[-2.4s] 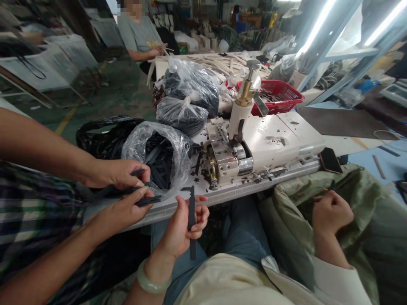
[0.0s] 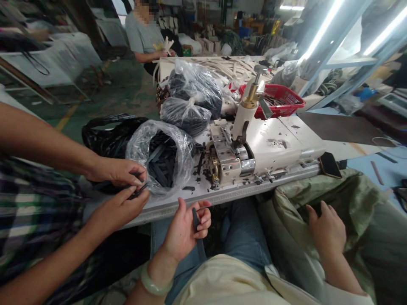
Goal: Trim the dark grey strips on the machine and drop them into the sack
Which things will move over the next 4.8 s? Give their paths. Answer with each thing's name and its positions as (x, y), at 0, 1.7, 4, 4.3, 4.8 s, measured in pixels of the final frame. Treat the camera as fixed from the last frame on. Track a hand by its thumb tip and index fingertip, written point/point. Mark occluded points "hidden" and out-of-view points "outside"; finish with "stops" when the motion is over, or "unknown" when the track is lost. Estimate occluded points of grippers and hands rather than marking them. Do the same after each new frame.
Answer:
dark grey strip: (195, 220) (238, 157) hidden hidden hidden
left hand: (186, 196)/(209, 205) (188, 190)/(197, 196) (159, 147)/(157, 140) (154, 151)/(151, 146) (151, 140)/(151, 141)
right hand: (307, 201)/(314, 199) (240, 160)/(238, 167) (283, 205)/(285, 194) (201, 182)/(194, 169) (158, 157)/(161, 146)

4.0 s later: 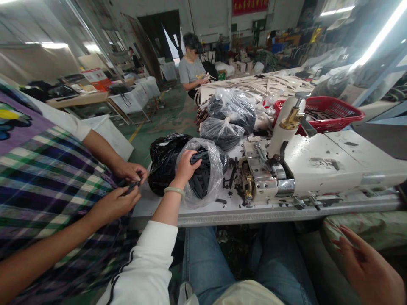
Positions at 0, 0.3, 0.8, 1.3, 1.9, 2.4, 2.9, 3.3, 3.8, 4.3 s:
bundle of dark grey strips: (198, 161) (196, 162) (194, 159) (197, 158) (198, 176) (217, 207) (226, 246) (234, 280) (243, 287) (253, 272)
dark grey strip: hidden hidden hidden hidden hidden hidden (254, 250) (273, 260) (267, 232) (272, 221)
left hand: (200, 160)/(198, 154) (196, 163)/(194, 159) (195, 154)/(195, 155) (194, 147)/(193, 150) (187, 158)/(186, 164) (206, 183)/(209, 187) unknown
right hand: (338, 241)/(340, 227) (238, 197)/(231, 183) (199, 169)/(201, 159) (207, 161)/(205, 161) (211, 189)/(214, 166) (237, 215)/(231, 200) (251, 254)/(250, 254) (277, 258)/(274, 257) (272, 224)/(267, 225) (275, 217)/(269, 220)

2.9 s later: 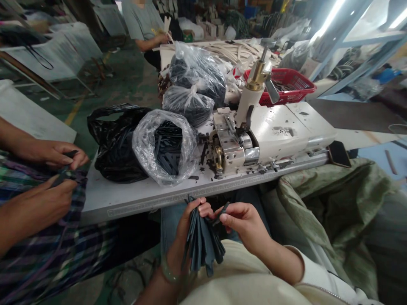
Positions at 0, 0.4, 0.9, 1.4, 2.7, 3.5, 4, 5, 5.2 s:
bundle of dark grey strips: (195, 218) (205, 244) (212, 247) (221, 233) (216, 221) (218, 225) (215, 236) (216, 230) (219, 230)
dark grey strip: (221, 214) (237, 219) (233, 197) (237, 187) (282, 167) hidden hidden hidden hidden
right hand: (218, 219)/(217, 219) (240, 216)/(238, 216) (237, 189)/(233, 191) (240, 183)/(235, 186) (285, 161)/(280, 160) (314, 198)/(327, 195) (225, 234)/(216, 231) (241, 190)/(236, 181) (240, 190)/(236, 185)

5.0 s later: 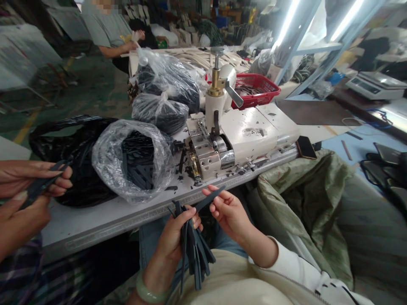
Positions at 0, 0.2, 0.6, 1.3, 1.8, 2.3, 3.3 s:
bundle of dark grey strips: (193, 246) (195, 244) (186, 254) (196, 250) (197, 244) (187, 249) (187, 252)
dark grey strip: (208, 199) (211, 197) (212, 198) (207, 195) (206, 190) (205, 192) (214, 196)
left hand: (198, 209)/(193, 215) (201, 211)/(195, 219) (197, 213)/(202, 215) (206, 215)/(200, 219) (206, 211)/(200, 216) (199, 211)/(196, 215) (198, 214)/(203, 215)
right hand: (215, 197)/(211, 188) (214, 198)/(211, 193) (219, 188)/(215, 186) (210, 189)/(202, 190) (207, 187)/(200, 189) (207, 184)/(201, 186) (215, 192)/(218, 195)

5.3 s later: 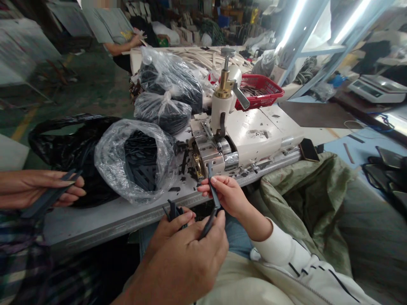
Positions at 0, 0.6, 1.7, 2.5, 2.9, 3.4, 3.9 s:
bundle of dark grey strips: hidden (176, 237) (184, 257) (199, 249) (198, 236) (194, 233) (194, 235)
dark grey strip: (213, 188) (214, 188) (215, 188) (208, 192) (222, 157) (220, 154) hidden
right hand: (211, 179)/(202, 183) (218, 183)/(213, 191) (215, 176)/(210, 182) (211, 188)/(202, 185) (223, 161)/(222, 172) (223, 155)/(223, 164) unknown

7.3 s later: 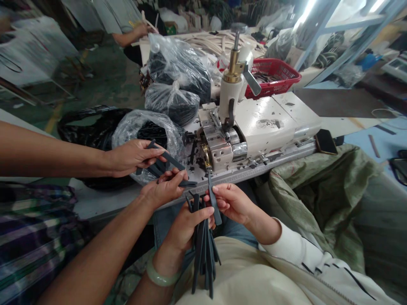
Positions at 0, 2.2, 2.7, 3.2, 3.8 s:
bundle of dark grey strips: (203, 242) (195, 225) (192, 223) (189, 222) (189, 214)
dark grey strip: (214, 200) (209, 198) (212, 191) (216, 183) (213, 186)
left hand: (173, 179)/(167, 178) (210, 213)/(213, 202) unknown
right hand: (214, 188)/(209, 197) (211, 193)/(202, 191) (211, 179)/(203, 183) (215, 170)/(205, 173) (212, 173)/(202, 176)

